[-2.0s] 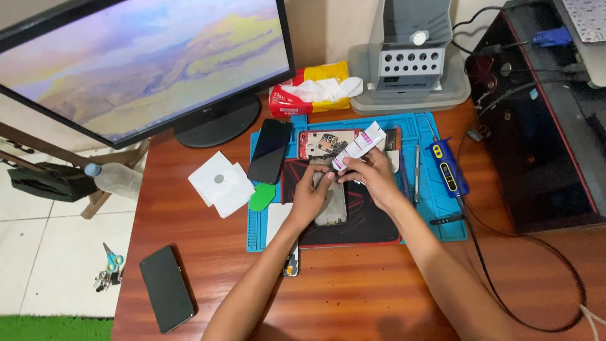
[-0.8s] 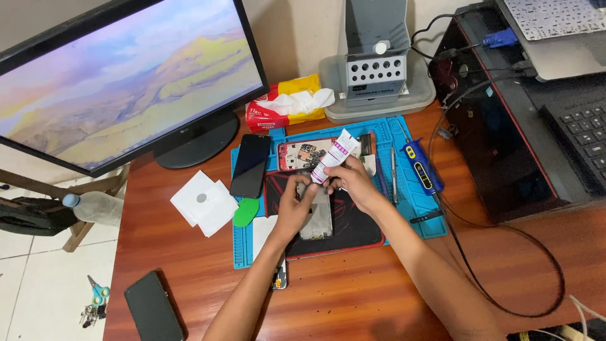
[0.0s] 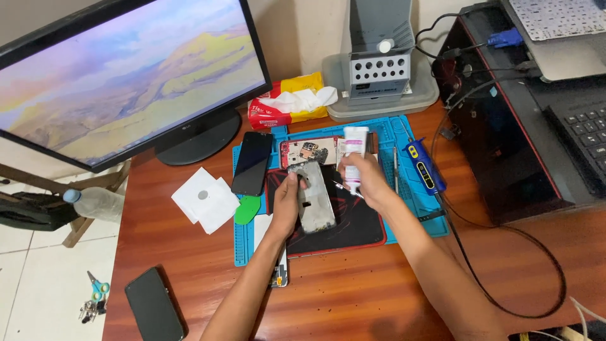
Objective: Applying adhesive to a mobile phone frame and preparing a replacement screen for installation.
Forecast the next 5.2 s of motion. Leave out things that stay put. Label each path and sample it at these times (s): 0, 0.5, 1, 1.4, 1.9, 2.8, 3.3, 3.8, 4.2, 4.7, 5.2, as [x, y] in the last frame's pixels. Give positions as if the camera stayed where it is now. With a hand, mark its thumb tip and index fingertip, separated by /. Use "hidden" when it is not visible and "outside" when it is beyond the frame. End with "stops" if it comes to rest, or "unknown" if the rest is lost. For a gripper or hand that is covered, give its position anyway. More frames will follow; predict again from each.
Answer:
white and purple glue tube: [354, 157] [350, 157] [373, 144] [345, 166] [377, 150] [313, 192] [315, 189] stops
grey metal phone frame: [312, 196] [325, 179] [337, 156] [307, 166] [286, 177] [306, 193] stops
left hand: [290, 173]/[304, 188] [287, 171]/[298, 179] [311, 189]/[304, 188] [322, 190]/[275, 159] [264, 171]/[266, 152] [285, 168]/[305, 169] stops
right hand: [340, 157]/[342, 161] [335, 160]/[339, 163] [353, 143]/[357, 148] [327, 163]/[329, 165] [382, 131]/[360, 142] [305, 192]/[312, 179] [308, 190]/[314, 177] stops

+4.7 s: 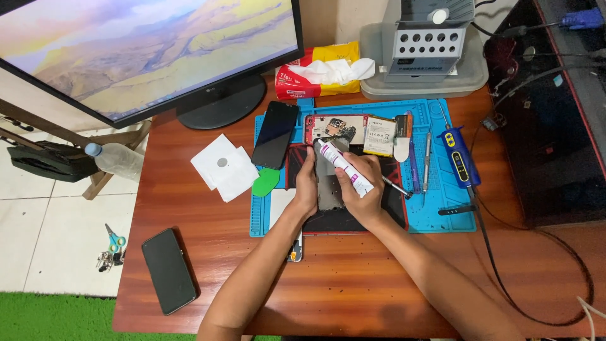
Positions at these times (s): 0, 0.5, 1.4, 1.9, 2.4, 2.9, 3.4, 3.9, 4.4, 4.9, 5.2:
white and purple glue tube: [346, 168] [346, 169] [348, 167] [348, 168] [350, 168] [353, 166] [355, 165] stops
right hand: [338, 169]/[346, 155] [338, 170]/[346, 157] [340, 168]/[349, 155] [340, 168]/[349, 157] [341, 169]/[350, 157] [345, 165]/[353, 154] [348, 164]/[356, 153] [352, 162]/[360, 151] stops

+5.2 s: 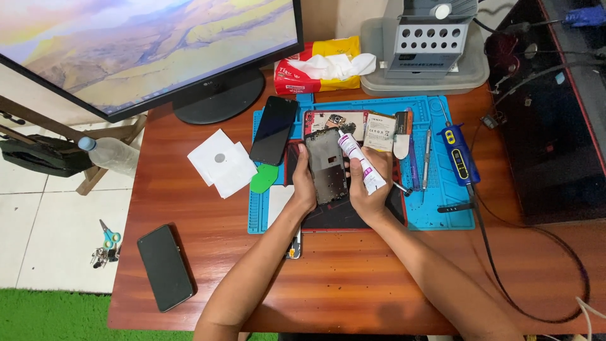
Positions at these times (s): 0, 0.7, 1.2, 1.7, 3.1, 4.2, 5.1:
white and purple glue tube: [361, 162] [361, 165] [362, 166] [362, 167] [361, 169] [359, 172] [357, 175]
grey metal phone frame: [327, 166] [325, 164] [325, 164] [324, 164] [321, 161] [314, 158] [306, 157]
left hand: [304, 142]/[324, 136] [303, 144]/[324, 136] [304, 144]/[332, 138] [300, 145]/[329, 140] [298, 139]/[316, 132] [285, 139]/[320, 132] [274, 139]/[312, 132]
right hand: [355, 160]/[365, 149] [354, 161]/[362, 152] [355, 160]/[363, 153] [355, 161]/[363, 154] [356, 162]/[359, 159] [354, 162]/[355, 165] [353, 164]/[354, 169]

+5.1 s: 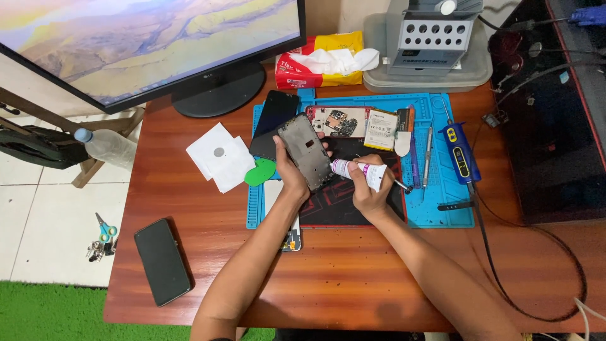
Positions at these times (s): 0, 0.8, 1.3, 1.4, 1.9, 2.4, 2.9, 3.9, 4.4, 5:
white and purple glue tube: [358, 171] [358, 170] [369, 164] [365, 164] [363, 164] [363, 166] [362, 166] [358, 171] [346, 179] [345, 178]
right hand: [354, 161]/[355, 166] [357, 160]/[356, 168] [368, 150]/[369, 161] [363, 149]/[363, 159] [360, 154]/[360, 163] [358, 156]/[359, 166] [357, 156]/[359, 165] [352, 162]/[355, 171] [340, 169]/[343, 179] [339, 170]/[341, 177]

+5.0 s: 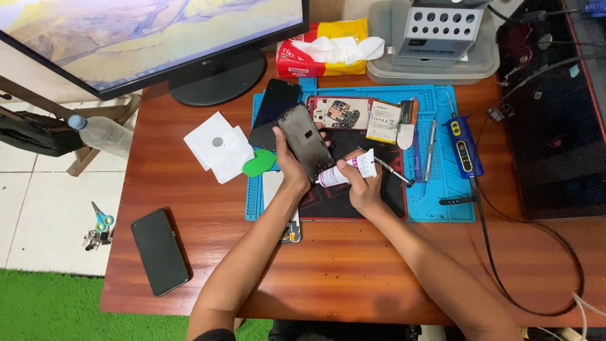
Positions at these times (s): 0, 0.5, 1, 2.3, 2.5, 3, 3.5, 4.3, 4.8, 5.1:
white and purple glue tube: [347, 170] [355, 144] [358, 142] [358, 145] [358, 146] [358, 150] [358, 152] [357, 154] [354, 158] [353, 160]
grey metal phone frame: [306, 143] [326, 152] stops
left hand: [275, 126]/[311, 118] [306, 128]/[339, 126] [312, 131]/[338, 126] [313, 132]/[336, 130] [312, 132]/[331, 132] [311, 133]/[330, 129] [309, 132]/[327, 127] [307, 129]/[326, 123] [309, 130]/[338, 128] [306, 130]/[341, 131]
right hand: [341, 162]/[343, 169] [352, 139]/[349, 129] [355, 138]/[353, 129] [355, 139]/[352, 132] [355, 141]/[352, 136] [355, 141]/[353, 141] [354, 143]/[351, 144] [354, 145]/[352, 145] [351, 148]/[349, 151] [350, 149]/[350, 155]

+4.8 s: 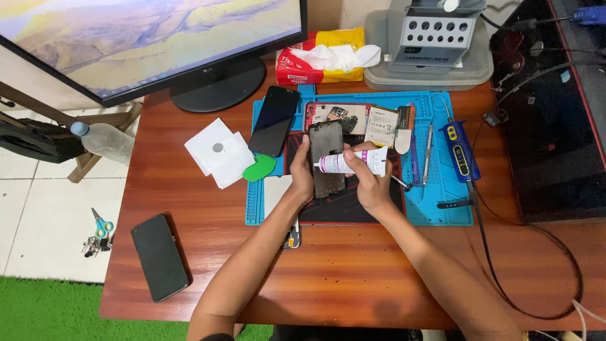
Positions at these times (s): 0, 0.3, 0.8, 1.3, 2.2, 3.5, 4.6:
white and purple glue tube: [352, 163] [351, 165] [350, 166] [348, 170] [347, 173] [404, 116] [414, 117]
grey metal phone frame: [328, 159] [326, 158] [326, 158] [325, 157] [322, 156] [335, 175] [329, 177]
left hand: [308, 135]/[336, 133] [305, 136]/[339, 136] [304, 136]/[337, 133] [304, 135]/[336, 132] [298, 133]/[332, 131] [346, 160]/[323, 139] [264, 176]/[249, 165]
right hand: [349, 152]/[347, 155] [348, 154]/[348, 159] [345, 157]/[345, 162] [341, 162]/[343, 166] [336, 166]/[341, 173] [413, 103]/[397, 122] [420, 102]/[406, 121]

